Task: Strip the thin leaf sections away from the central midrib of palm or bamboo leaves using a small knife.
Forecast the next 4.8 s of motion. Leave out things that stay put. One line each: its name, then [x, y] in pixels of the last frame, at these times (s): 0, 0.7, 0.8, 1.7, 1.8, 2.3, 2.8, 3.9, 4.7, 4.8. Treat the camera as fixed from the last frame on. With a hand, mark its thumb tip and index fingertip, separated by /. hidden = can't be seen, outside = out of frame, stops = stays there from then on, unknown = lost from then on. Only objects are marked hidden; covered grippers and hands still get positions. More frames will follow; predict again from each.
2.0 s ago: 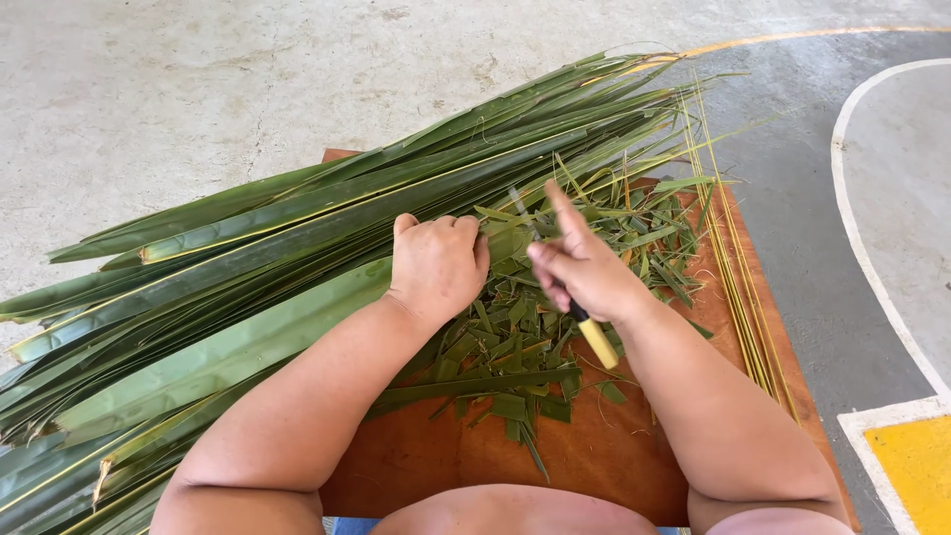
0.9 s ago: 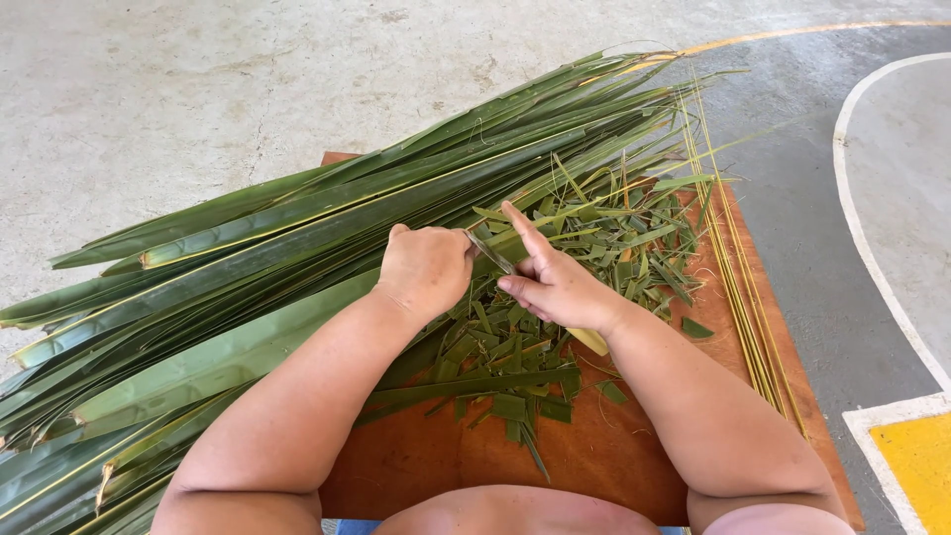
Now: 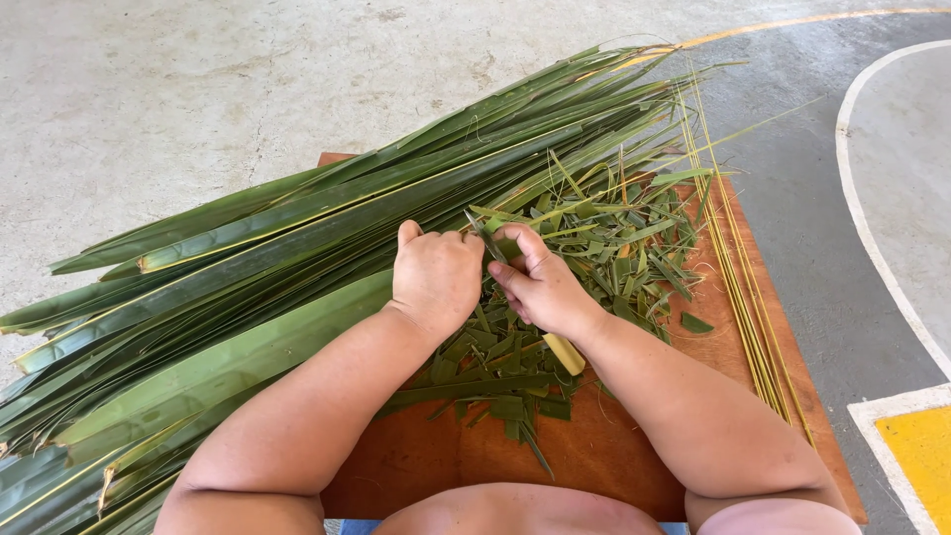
small knife with yellow and black handle: [523, 293] [577, 253] [573, 263] [532, 289] [534, 288] [544, 248] [557, 238] [564, 241] [530, 285] [528, 295]
long green palm leaf with midrib: [389, 293] [391, 294] [380, 288] [394, 281] [394, 280] [398, 283] [395, 283] [396, 287] [410, 253] [409, 254]
left hand: [464, 259]/[464, 260] [465, 262]/[466, 262] [452, 248]/[455, 247] [470, 251]/[473, 233] [472, 251]/[475, 236] [474, 253]/[483, 234] [468, 255]/[481, 235] [462, 259]/[467, 248] [454, 230]/[460, 191] [447, 231]/[448, 186]
right hand: [491, 271]/[491, 243] [555, 215]/[560, 194] [544, 228]/[545, 194] [498, 266]/[503, 206] [501, 262]/[504, 213] [516, 245]/[523, 222] [534, 233]/[546, 182] [530, 252]/[535, 192] [512, 251]/[504, 208] [510, 253]/[494, 216]

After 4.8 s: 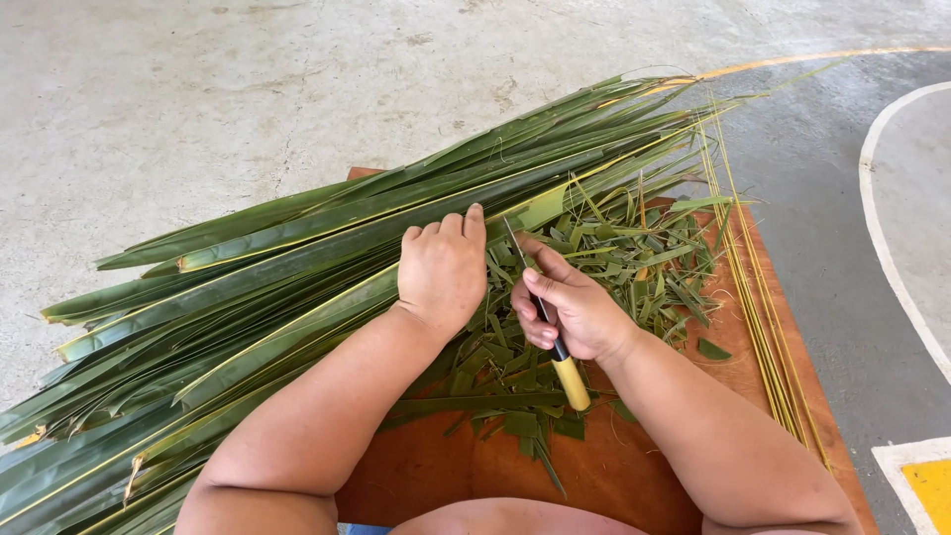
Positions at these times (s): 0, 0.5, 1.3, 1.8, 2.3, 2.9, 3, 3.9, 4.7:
small knife with yellow and black handle: [544, 314] [548, 297] [574, 291] [533, 311] [545, 285] [587, 286] [581, 287] [604, 252] [561, 276]
long green palm leaf with midrib: [431, 267] [438, 275] [432, 271] [444, 270] [439, 279] [457, 257] [464, 258] [459, 260] [466, 266]
left hand: [468, 247]/[471, 205] [477, 257]/[476, 217] [466, 253]/[462, 221] [476, 253]/[470, 221] [473, 258]/[463, 242] [469, 238]/[454, 256] [481, 251]/[463, 256] [493, 236]/[484, 246] [498, 240]/[490, 251]
right hand: [529, 272]/[514, 235] [531, 265]/[526, 233] [551, 262]/[545, 211] [511, 283]/[512, 236] [534, 270]/[515, 227] [568, 247]/[568, 230] [560, 248]/[573, 251] [581, 230]/[580, 218] [540, 258]/[545, 228]

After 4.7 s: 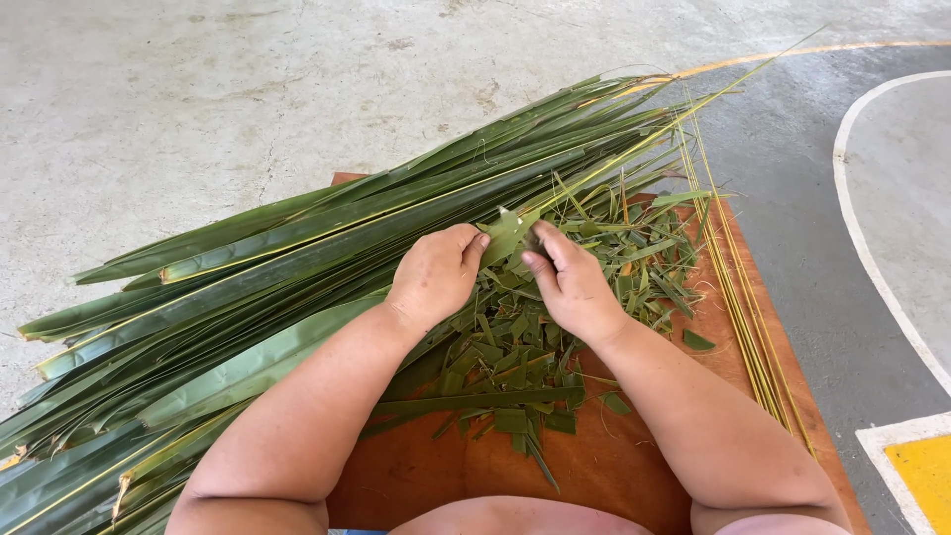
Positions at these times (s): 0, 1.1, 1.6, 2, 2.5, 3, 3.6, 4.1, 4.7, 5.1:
small knife with yellow and black handle: [548, 272] [549, 282] [546, 308] [561, 304] [560, 322] [555, 338] [550, 342] [560, 341] [550, 322] [590, 282]
long green palm leaf with midrib: [453, 265] [452, 261] [460, 267] [470, 272] [483, 287] [485, 289] [480, 294] [476, 303] [479, 301] [468, 295]
left hand: [485, 238]/[477, 249] [475, 233]/[473, 232] [490, 242]/[484, 243] [498, 250]/[491, 252] [503, 262]/[499, 264] [515, 286]/[505, 289] [498, 298]/[504, 283] [497, 305]/[503, 286] [497, 302]/[502, 283] [492, 277]/[499, 277]
right hand: [526, 255]/[530, 225] [530, 253]/[523, 225] [526, 273]/[533, 284] [542, 273]/[546, 288] [532, 288]/[543, 305] [529, 306]/[535, 320] [533, 322]/[505, 302] [535, 319]/[510, 312] [519, 316]/[509, 293] [562, 272]/[566, 240]

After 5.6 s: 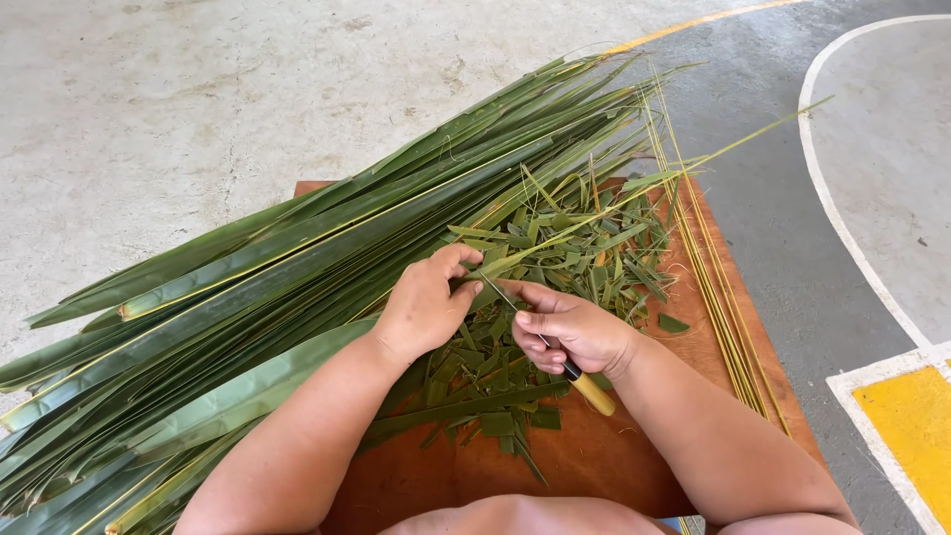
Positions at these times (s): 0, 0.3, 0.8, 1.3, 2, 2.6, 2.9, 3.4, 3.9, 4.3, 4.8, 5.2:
small knife with yellow and black handle: [547, 345] [550, 328] [534, 334] [568, 295] [534, 317] [557, 317] [544, 335] [564, 339] [558, 319] [534, 334] [535, 312] [547, 311]
long green palm leaf with midrib: [453, 287] [462, 280] [470, 273] [473, 280] [477, 292] [469, 281] [472, 280] [437, 262] [467, 283] [471, 273] stops
left hand: [477, 285]/[474, 257] [480, 282]/[452, 236] [480, 276]/[478, 272] [482, 279]/[476, 281] [489, 292]/[491, 294] [481, 287]/[476, 278] [481, 285]/[471, 270] [447, 263]/[440, 251] [475, 297]/[448, 281] [470, 277]/[460, 271] stops
right hand: [520, 313]/[489, 288] [526, 303]/[500, 271] [505, 320]/[491, 288] [541, 271]/[537, 223] [513, 311]/[503, 278] [537, 284]/[520, 257] [519, 297]/[503, 274] [556, 312]/[522, 272] [540, 281]/[522, 247] [512, 310]/[502, 258] [511, 303]/[505, 265] [521, 306]/[532, 235]

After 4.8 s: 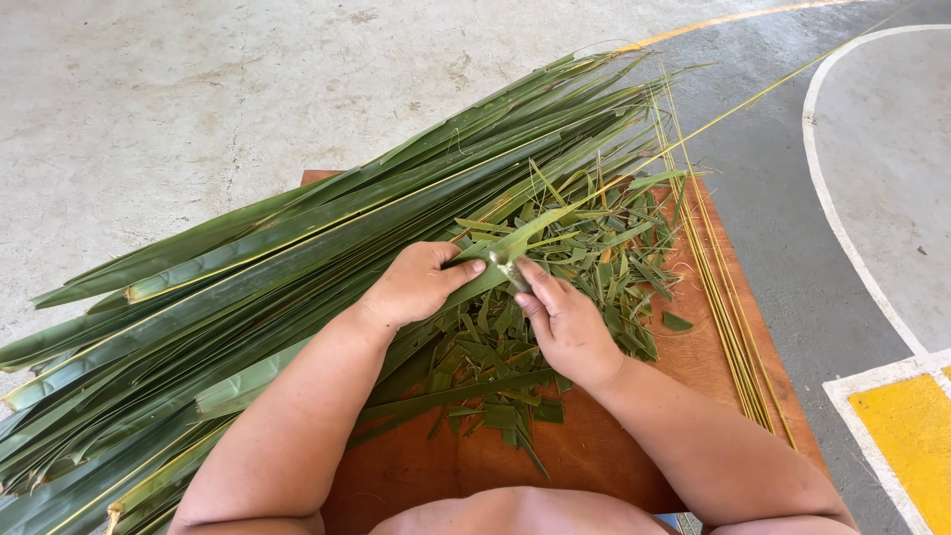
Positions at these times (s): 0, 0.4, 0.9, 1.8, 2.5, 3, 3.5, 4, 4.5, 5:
small knife with yellow and black handle: [541, 306] [554, 305] [544, 334] [643, 246] [553, 319] [555, 305] [600, 277] [582, 278] [629, 283] [715, 223]
long green palm leaf with midrib: [481, 267] [475, 265] [483, 271] [467, 262] [438, 285] [442, 293] [428, 287] [438, 291] [438, 291] [390, 246]
left hand: [481, 267]/[476, 271] [478, 264]/[473, 265] [488, 276]/[481, 275] [473, 263]/[460, 265] [472, 276]/[481, 255] [479, 287]/[486, 263] [467, 274]/[456, 280] [483, 284]/[471, 290] [477, 287]/[468, 290] [411, 225]/[391, 241]
right hand: [518, 296]/[513, 258] [527, 299]/[541, 229] [523, 304]/[511, 264] [622, 231]/[642, 203] [532, 281]/[520, 252] [532, 274]/[532, 270] [579, 246]/[599, 195] [555, 262]/[564, 250] [596, 261]/[601, 258] [696, 198]/[708, 209]

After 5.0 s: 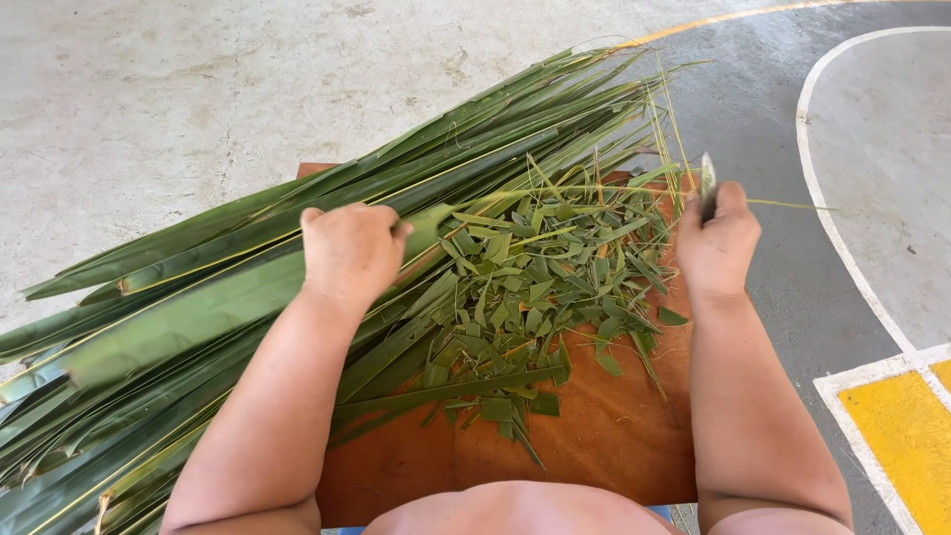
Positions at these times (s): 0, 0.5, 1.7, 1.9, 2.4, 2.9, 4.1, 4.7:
small knife with yellow and black handle: [710, 223] [754, 245] [571, 304] [540, 338] [531, 351] [529, 347] [569, 287] [562, 321]
long green palm leaf with midrib: [386, 245] [292, 236] [444, 269] [446, 272] [455, 289] [454, 298] [447, 288] [444, 294]
left hand: [408, 225]/[388, 241] [324, 199]/[316, 210] [459, 254]/[443, 267] [461, 261]/[448, 273] [484, 283]/[486, 252] [488, 296]/[481, 282] [462, 285]/[483, 252] [483, 289]/[471, 291]
right hand: [692, 198]/[704, 210] [779, 193]/[786, 202] [556, 260]/[532, 252] [513, 306]/[497, 274] [510, 292]/[499, 280] [506, 293]/[502, 287] [544, 258]/[553, 237] [530, 291]/[512, 257]

